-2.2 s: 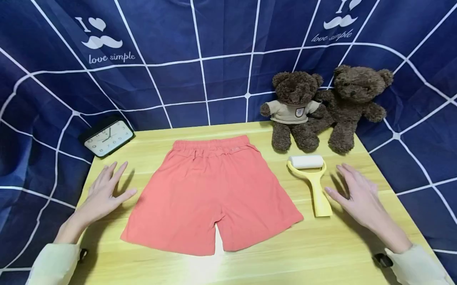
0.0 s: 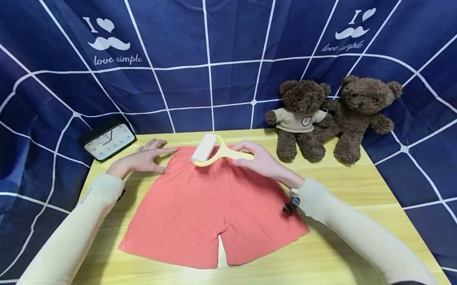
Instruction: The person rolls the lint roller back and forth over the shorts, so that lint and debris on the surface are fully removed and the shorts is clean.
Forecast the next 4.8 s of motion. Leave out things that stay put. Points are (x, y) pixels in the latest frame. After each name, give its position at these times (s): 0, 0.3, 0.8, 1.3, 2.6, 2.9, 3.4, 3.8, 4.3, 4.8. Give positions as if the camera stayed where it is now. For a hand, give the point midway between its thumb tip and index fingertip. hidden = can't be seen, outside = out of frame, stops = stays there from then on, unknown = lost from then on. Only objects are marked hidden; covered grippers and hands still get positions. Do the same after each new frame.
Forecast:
yellow lint roller: (223, 151) (199, 151) (189, 156) (195, 155) (238, 151) (254, 151) (275, 151) (290, 148) (309, 145) (300, 152)
left hand: (179, 160) (177, 162) (174, 162) (178, 161) (180, 162) (179, 163) (180, 162) (181, 163) (180, 162) (163, 180)
right hand: (238, 158) (213, 156) (203, 160) (208, 158) (254, 154) (271, 154) (292, 153) (308, 149) (328, 147) (320, 156)

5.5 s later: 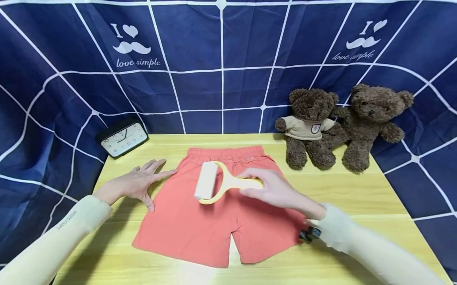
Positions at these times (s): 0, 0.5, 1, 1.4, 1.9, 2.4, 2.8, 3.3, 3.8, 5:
yellow lint roller: (228, 181) (189, 193) (183, 185) (184, 187) (191, 186) (205, 186) (221, 186) (241, 186) (258, 185) (304, 186)
right hand: (244, 188) (204, 198) (197, 191) (197, 193) (205, 191) (219, 191) (237, 190) (256, 190) (275, 189) (324, 190)

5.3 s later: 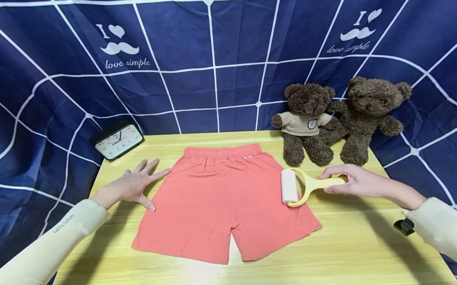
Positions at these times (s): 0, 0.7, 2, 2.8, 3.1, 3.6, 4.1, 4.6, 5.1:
yellow lint roller: (311, 184) (345, 188) (219, 210) (158, 229) (159, 226) (162, 227) (171, 230) (171, 229) (175, 228)
left hand: (170, 191) (170, 193) (151, 227) (150, 226) (147, 228) (149, 227) (149, 225) (156, 222) (156, 224)
right hand: (331, 188) (367, 192) (234, 218) (171, 236) (173, 233) (175, 233) (184, 235) (185, 235) (189, 235)

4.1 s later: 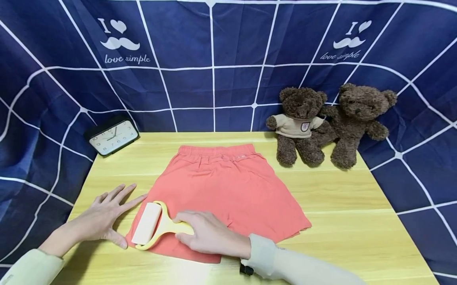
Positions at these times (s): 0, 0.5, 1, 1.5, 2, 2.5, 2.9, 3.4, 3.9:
yellow lint roller: (166, 226) (166, 225) (170, 224) (185, 224) (209, 225) (232, 222) (250, 220) (279, 217) (305, 216)
left hand: (143, 222) (151, 218) stops
right hand: (179, 231) (180, 231) (185, 231) (201, 232) (225, 230) (248, 227) (267, 224) (297, 221) (325, 221)

